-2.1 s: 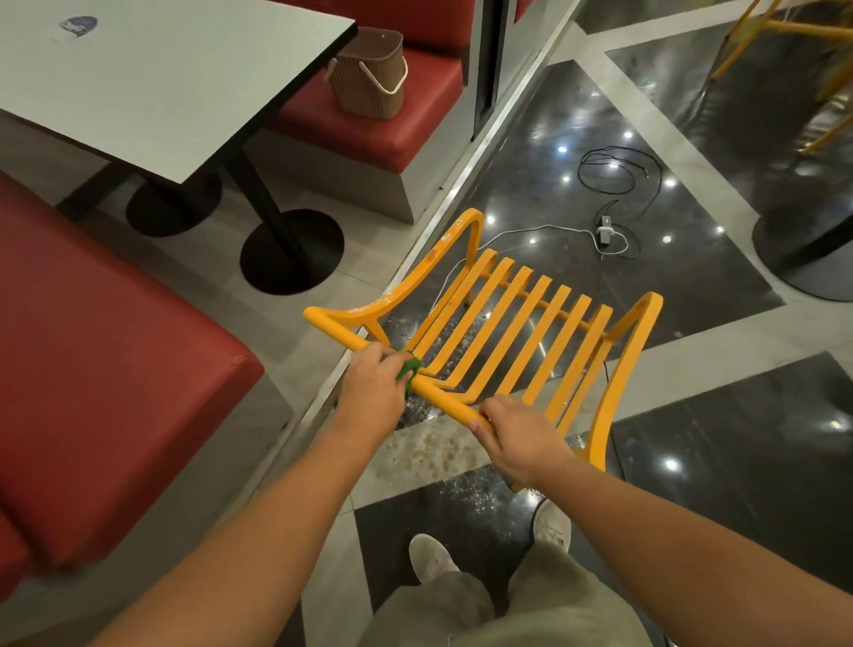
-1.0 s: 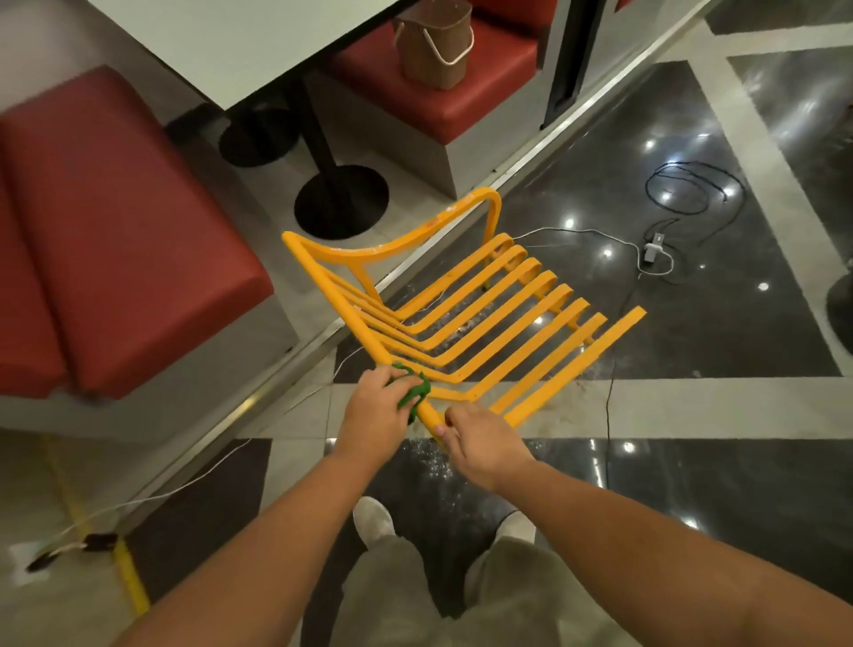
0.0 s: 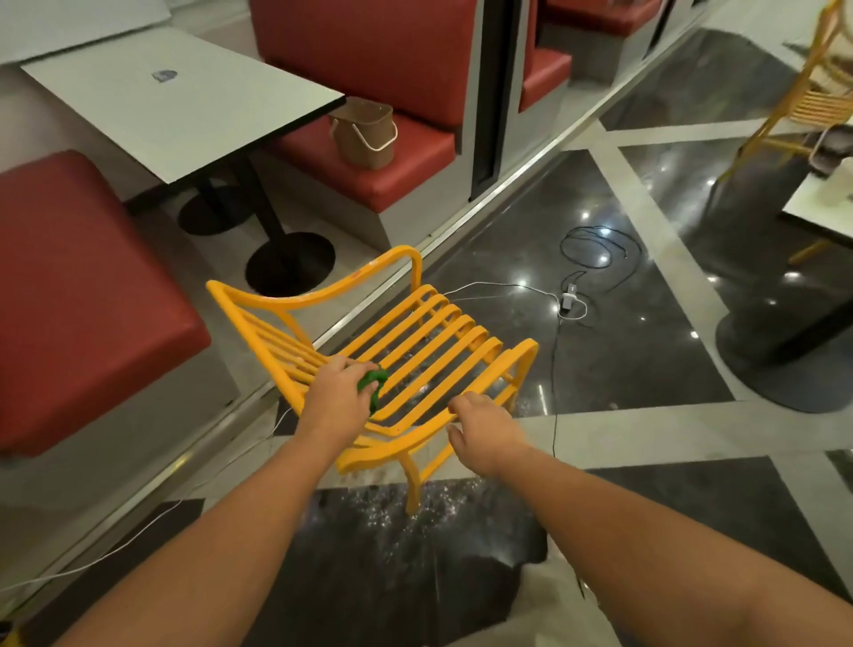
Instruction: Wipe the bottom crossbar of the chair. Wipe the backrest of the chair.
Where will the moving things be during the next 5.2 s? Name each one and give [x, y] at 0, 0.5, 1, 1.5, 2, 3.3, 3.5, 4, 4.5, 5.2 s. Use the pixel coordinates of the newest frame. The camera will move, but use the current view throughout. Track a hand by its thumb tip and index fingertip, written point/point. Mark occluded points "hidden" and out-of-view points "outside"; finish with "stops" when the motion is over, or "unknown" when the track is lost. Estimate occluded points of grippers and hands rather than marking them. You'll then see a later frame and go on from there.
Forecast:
green cloth: [373, 383] [455, 309] [428, 249] [388, 244] [377, 203] [272, 281] [249, 287] [249, 291] [261, 295] [291, 298]
left hand: [370, 380]/[372, 363] [454, 306]/[447, 296] [428, 249]/[419, 242] [389, 243]/[375, 239] [380, 199]/[362, 202] [289, 283]/[268, 283] [264, 290]/[247, 288] [261, 296]/[245, 294] [276, 299]/[259, 297] [306, 301]/[287, 300]
right hand: [447, 422]/[449, 406] [525, 295]/[519, 287] [489, 235]/[484, 232] [437, 215]/[425, 212] [399, 191]/[385, 194] [309, 284]/[299, 292] [311, 294]/[310, 295] [318, 298]/[312, 301] stops

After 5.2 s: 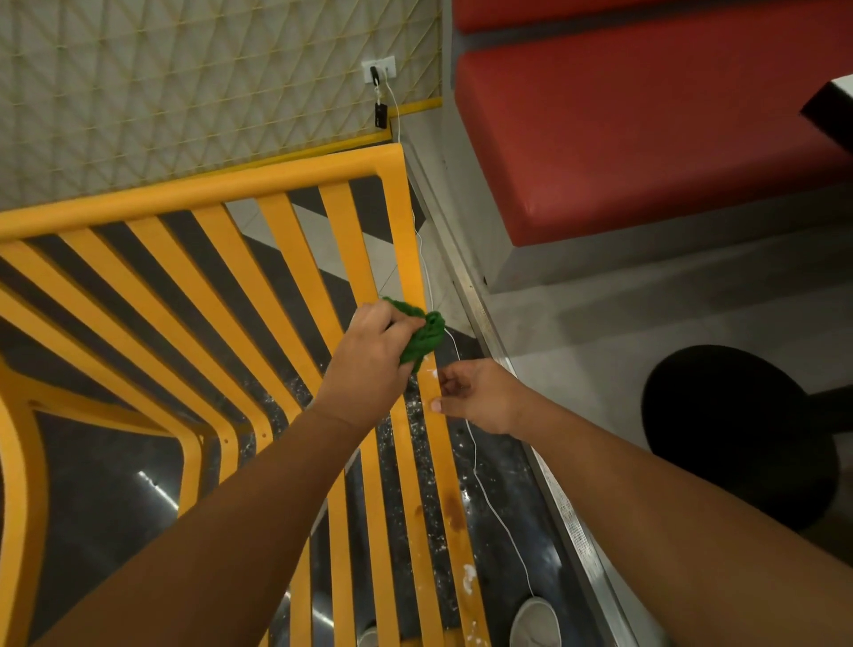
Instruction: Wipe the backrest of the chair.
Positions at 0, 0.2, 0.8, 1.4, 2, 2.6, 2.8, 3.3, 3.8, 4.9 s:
green cloth: [421, 332] [419, 326] [432, 374] [432, 366] [429, 373] [443, 425] [447, 453] [438, 460] [450, 469] [461, 543]
left hand: [407, 362]/[413, 322] [407, 353]/[408, 317] [423, 403]/[424, 363] [421, 390]/[426, 352] [425, 400]/[426, 358] [431, 447]/[440, 413] [437, 472]/[445, 437] [433, 476]/[439, 440] [438, 492]/[446, 453] [447, 553]/[464, 516]
right hand: [431, 407]/[427, 390] [433, 408]/[427, 391] [438, 419]/[432, 406] [438, 428]/[430, 414] [440, 434]/[430, 420] [455, 432]/[438, 432] [452, 408]/[437, 426] [438, 426]/[437, 431] [439, 432]/[438, 429] [449, 472]/[446, 457]

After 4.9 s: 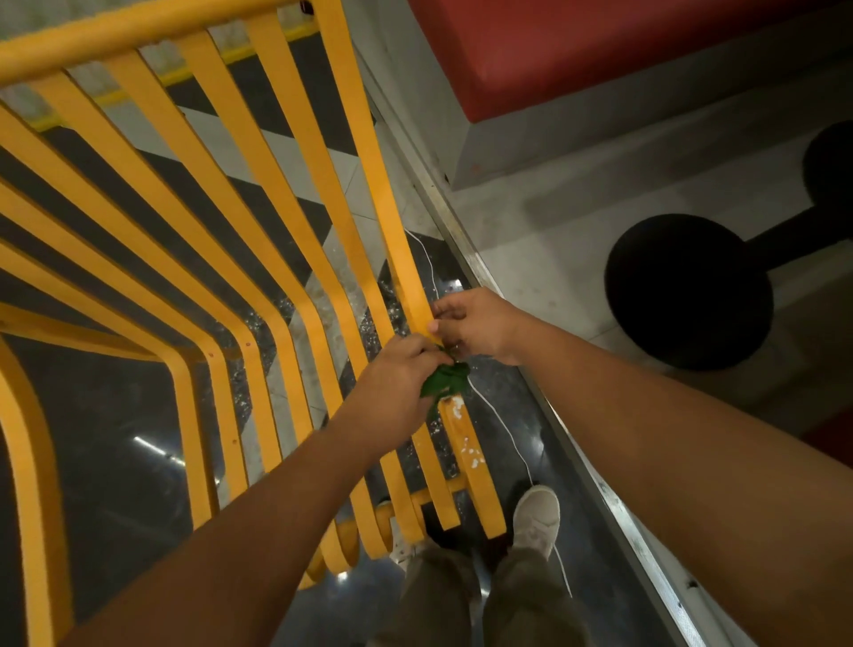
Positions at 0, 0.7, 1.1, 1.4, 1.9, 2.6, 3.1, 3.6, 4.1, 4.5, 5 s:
green cloth: [446, 380] [467, 414] [462, 403] [460, 409] [462, 410] [479, 441] [482, 454] [476, 442] [474, 445] [486, 491] [485, 481]
left hand: [435, 391]/[447, 357] [454, 426]/[464, 394] [448, 416]/[458, 388] [452, 419]/[460, 393] [453, 423]/[458, 395] [472, 459]/[471, 421] [468, 467]/[478, 434] [460, 457]/[472, 421] [460, 459]/[471, 424] [472, 512]/[485, 477] [477, 507]/[482, 469]
right hand: [430, 329]/[425, 320] [442, 361]/[439, 348] [440, 362]/[437, 353] [444, 370]/[440, 360] [458, 366]/[453, 379] [487, 523]/[480, 500] [480, 518]/[480, 497] [478, 520]/[482, 503] [480, 531]/[489, 507] stops

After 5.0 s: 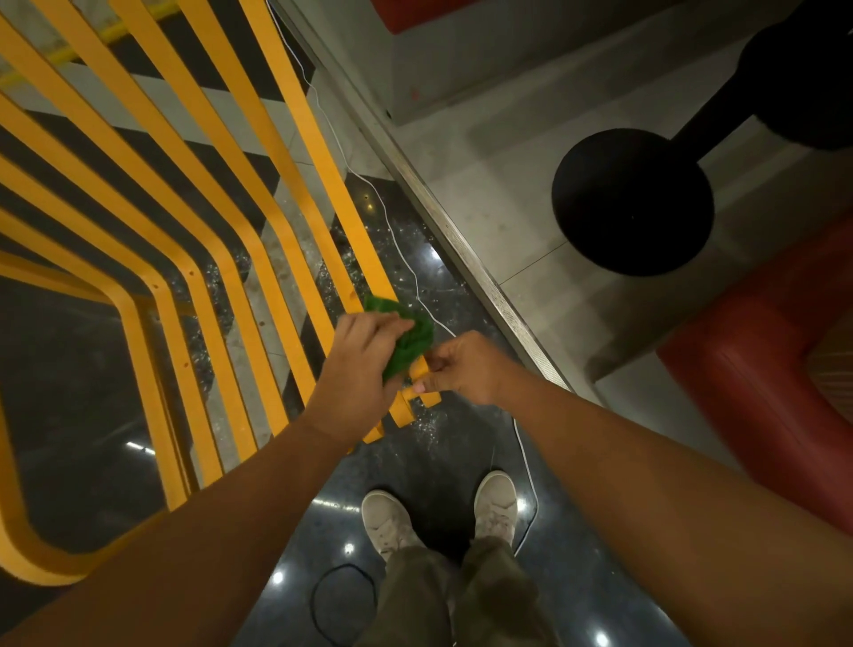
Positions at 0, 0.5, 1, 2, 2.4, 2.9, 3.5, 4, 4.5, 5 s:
green cloth: [407, 335] [396, 317] [396, 303] [378, 278] [401, 326] [385, 305] [318, 276] [356, 305] [359, 313] [370, 344]
left hand: [403, 361]/[402, 323] [382, 345]/[389, 300] [384, 327]/[386, 287] [370, 294]/[374, 255] [387, 351]/[398, 310] [377, 327]/[378, 286] [318, 289]/[308, 261] [348, 331]/[351, 302] [350, 335]/[356, 309] [362, 368]/[367, 342]
right hand: [412, 392]/[427, 379] [417, 389]/[415, 371] [415, 390]/[416, 380] [414, 389]/[416, 377] [420, 389]/[422, 383] [389, 366]/[409, 372] [322, 226]/[344, 199] [326, 200]/[338, 197] [328, 197]/[340, 195] [328, 198]/[343, 187]

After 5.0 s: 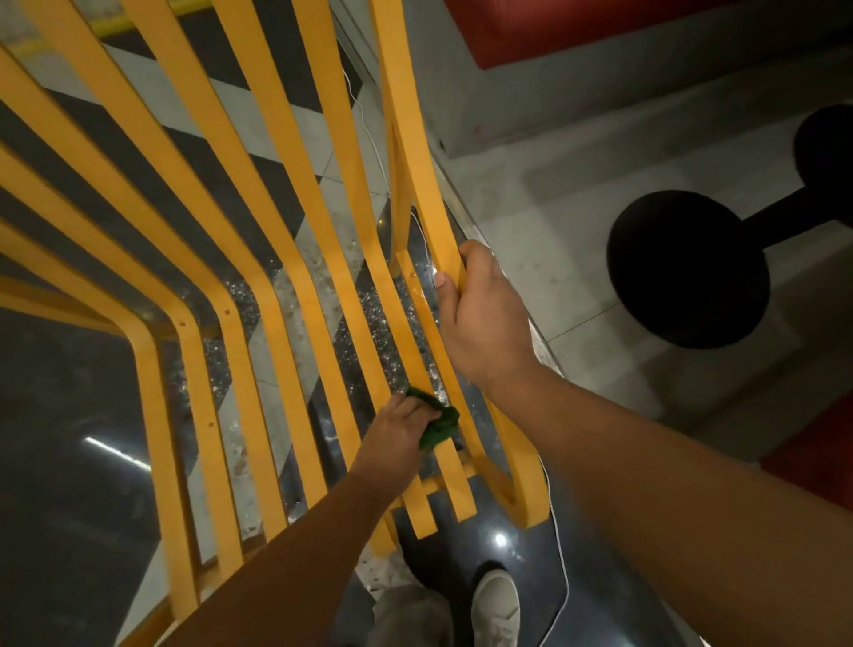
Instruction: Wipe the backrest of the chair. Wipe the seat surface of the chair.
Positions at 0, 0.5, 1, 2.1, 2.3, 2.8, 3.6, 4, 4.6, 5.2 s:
green cloth: [437, 422] [443, 438] [426, 395] [463, 296] [472, 314] [507, 398] [235, 435] [208, 396] [195, 335] [200, 333]
left hand: [426, 450]/[434, 419] [432, 470]/[439, 437] [416, 416]/[422, 384] [458, 320]/[457, 276] [469, 341]/[467, 296] [512, 428]/[499, 379] [233, 457]/[222, 425] [198, 414]/[194, 391] [189, 350]/[177, 328] [192, 346]/[182, 325]
right hand: [442, 268]/[454, 252] [444, 272]/[453, 239] [445, 269]/[464, 230] [516, 305]/[484, 348] [526, 301]/[486, 328] [562, 388]/[533, 427] [300, 420]/[304, 390] [283, 413]/[294, 371] [282, 375]/[293, 339] [277, 380]/[278, 349]

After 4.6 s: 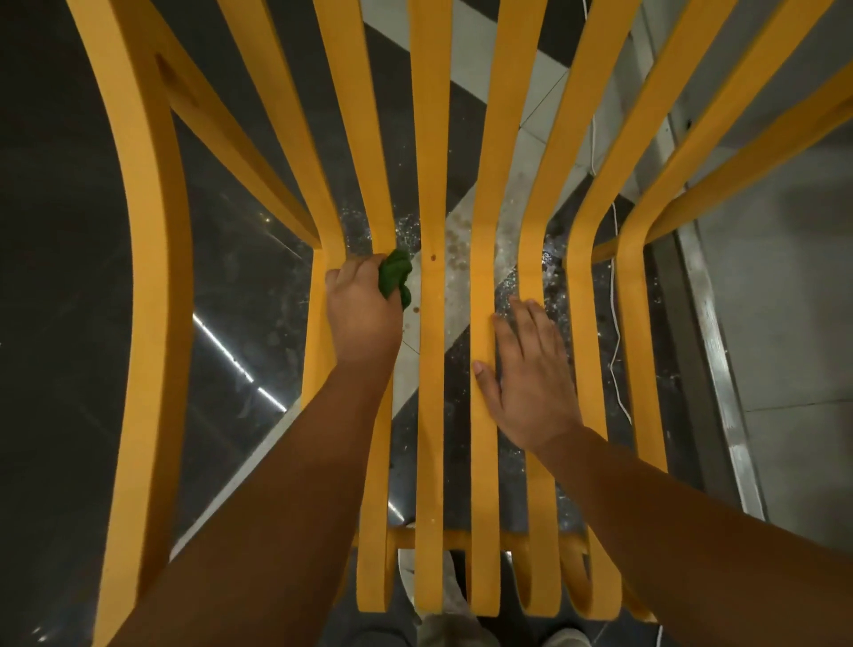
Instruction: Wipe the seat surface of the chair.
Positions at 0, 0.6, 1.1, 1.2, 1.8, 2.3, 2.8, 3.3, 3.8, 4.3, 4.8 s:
green cloth: [395, 273] [399, 272] [395, 247] [397, 254] [442, 253] [443, 241] [413, 208] [237, 159] [265, 150] [284, 172] [387, 208]
left hand: [385, 288]/[378, 258] [387, 284]/[384, 257] [380, 271]/[381, 244] [379, 271]/[383, 245] [419, 257]/[430, 238] [425, 251]/[430, 231] [401, 227]/[396, 198] [231, 157]/[193, 148] [234, 143]/[252, 160] [256, 166]/[269, 179] [394, 225]/[377, 202]
right hand: [481, 356]/[499, 316] [473, 359]/[478, 321] [474, 364]/[474, 324] [473, 365]/[472, 325] [472, 348]/[478, 307] stops

